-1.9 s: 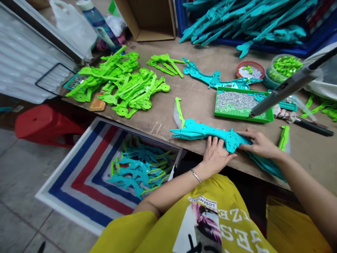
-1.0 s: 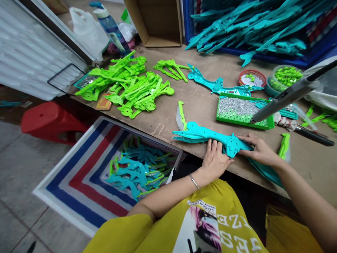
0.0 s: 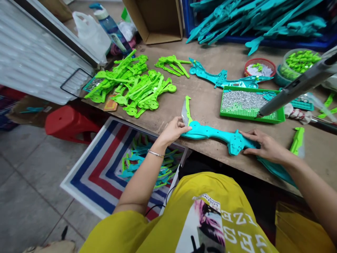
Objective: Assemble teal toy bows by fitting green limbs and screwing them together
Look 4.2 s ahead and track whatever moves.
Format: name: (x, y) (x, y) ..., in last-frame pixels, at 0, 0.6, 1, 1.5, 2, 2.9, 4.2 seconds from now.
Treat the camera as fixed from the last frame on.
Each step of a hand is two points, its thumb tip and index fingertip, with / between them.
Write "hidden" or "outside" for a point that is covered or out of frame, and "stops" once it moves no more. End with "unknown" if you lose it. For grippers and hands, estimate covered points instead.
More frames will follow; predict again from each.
teal toy bow with green limbs: (236, 142) (236, 142) (236, 143) (240, 142) (230, 140) (241, 140) (236, 135)
left hand: (192, 128)/(187, 119) (240, 137)/(240, 129) (237, 142)/(239, 134) (249, 143)/(247, 136) (276, 148)/(255, 148) (281, 163)/(261, 167) (281, 163)/(266, 162)
right hand: (242, 150)/(237, 131) (246, 150)/(248, 140) (239, 152)/(237, 149) (240, 141)/(235, 145) (260, 155)/(247, 156) (290, 164)/(292, 162) (287, 180)/(279, 187)

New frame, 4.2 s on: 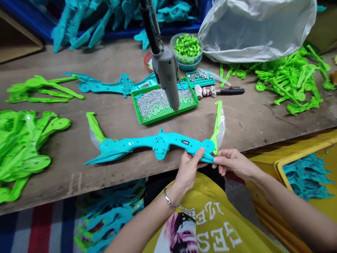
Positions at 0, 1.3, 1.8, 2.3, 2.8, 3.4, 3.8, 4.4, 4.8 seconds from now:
teal toy bow with green limbs: (161, 143) (164, 142) (156, 137) (157, 137) (158, 137) (158, 136) stops
gray hanging electric screwdriver: (167, 76) (167, 76) (167, 76) (183, 49) (195, 69) (198, 65) (241, 97) (250, 129) (248, 104)
left hand: (205, 148)/(201, 149) (207, 151)/(202, 150) (199, 140)/(198, 140) (194, 135)/(193, 136) (193, 135)/(193, 133) (195, 134)/(194, 135) stops
right hand: (214, 160)/(216, 165) (203, 124)/(206, 124) (206, 106)/(217, 93) (169, 80)/(171, 64) (174, 75)/(179, 73) (172, 73)/(177, 69) (200, 112)/(202, 102) (203, 145)/(208, 138) (201, 127)/(197, 118)

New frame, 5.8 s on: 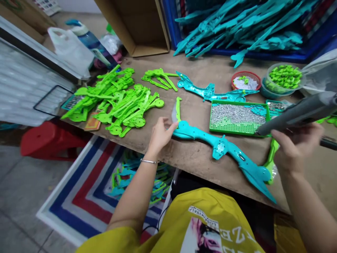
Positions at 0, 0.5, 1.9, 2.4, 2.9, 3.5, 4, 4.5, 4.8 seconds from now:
teal toy bow with green limbs: (220, 147) (248, 160) (261, 173) (259, 172) (248, 171) (246, 169) (249, 168) (254, 164) (253, 162)
gray hanging electric screwdriver: (298, 115) (284, 115) stops
left hand: (177, 123)/(170, 120) (198, 145)/(192, 141) (212, 166)/(199, 153) (214, 166)/(208, 162) (207, 165)/(206, 165) (209, 181)/(206, 155) (205, 177)/(207, 162) (201, 168)/(199, 168) (199, 164)/(195, 164)
right hand: (265, 134)/(290, 123) (235, 167)/(234, 165) (237, 163)/(231, 165) (222, 171)/(221, 171) (220, 178)/(224, 184) (221, 175)/(223, 178) (220, 170)/(219, 172) (218, 156)/(214, 158) (233, 152)/(227, 154)

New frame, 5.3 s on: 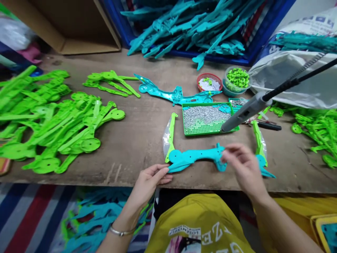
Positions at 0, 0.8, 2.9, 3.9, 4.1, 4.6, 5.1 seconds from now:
teal toy bow with green limbs: (219, 156) (213, 153) (203, 159) (206, 157) (206, 160) stops
gray hanging electric screwdriver: (245, 112) (230, 106) (216, 134) (255, 116) (246, 113) (237, 106) (237, 106)
left hand: (171, 169)/(169, 167) (164, 162)/(167, 163) (159, 164)/(165, 164) (216, 167)/(212, 152) (208, 138)/(204, 135) (187, 106)/(190, 106) (190, 107)/(190, 108)
right hand: (224, 151)/(227, 146) (201, 109)/(206, 106) (169, 154)/(169, 142) (235, 125)/(237, 112) (240, 127)/(234, 112) (248, 127)/(249, 117) (250, 138)/(250, 134)

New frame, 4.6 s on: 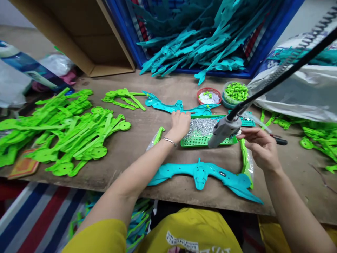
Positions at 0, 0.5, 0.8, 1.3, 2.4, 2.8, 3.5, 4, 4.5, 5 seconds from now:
teal toy bow with green limbs: (200, 174) (200, 174) (200, 174) (202, 170) (202, 172) (201, 172) (196, 169) (195, 168) (196, 167) (192, 167)
gray hanging electric screwdriver: (224, 131) (224, 131) (224, 131) (224, 131) (224, 131) (224, 131) (224, 131) (224, 131) (224, 131) (256, 126)
small teal battery cover: hidden (187, 119) (210, 164) (225, 172) (226, 172) (226, 174) (219, 172) (217, 173) hidden hidden
left hand: (186, 119)/(189, 119) (188, 120)/(189, 121) (212, 155)/(207, 157) (220, 173)/(222, 176) (220, 168)/(224, 172) (222, 172)/(222, 175) (216, 179)/(216, 171) (210, 175)/(215, 169) (211, 175)/(214, 166) (206, 171)/(207, 153)
right hand: (243, 143)/(243, 132) (246, 154)/(246, 149) (233, 173)/(232, 166) (231, 170)/(230, 169) (231, 179)/(228, 171) (228, 184)/(228, 172) (220, 181)/(223, 165) (220, 182)/(218, 171) (216, 149)/(230, 131) (230, 138)/(232, 125)

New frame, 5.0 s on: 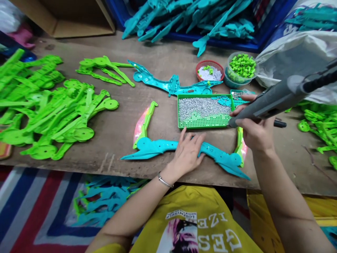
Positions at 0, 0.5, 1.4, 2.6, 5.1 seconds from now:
gray hanging electric screwdriver: (270, 102) (255, 101) (242, 96) (250, 137) (229, 93)
left hand: (204, 153)/(206, 135) (206, 153)/(208, 137) (215, 168)/(218, 156) (216, 167)/(219, 157) unknown
right hand: (234, 117)/(239, 103) (226, 101)/(231, 97) (215, 101)/(221, 99) (211, 146)/(215, 140) (255, 158)/(268, 152)

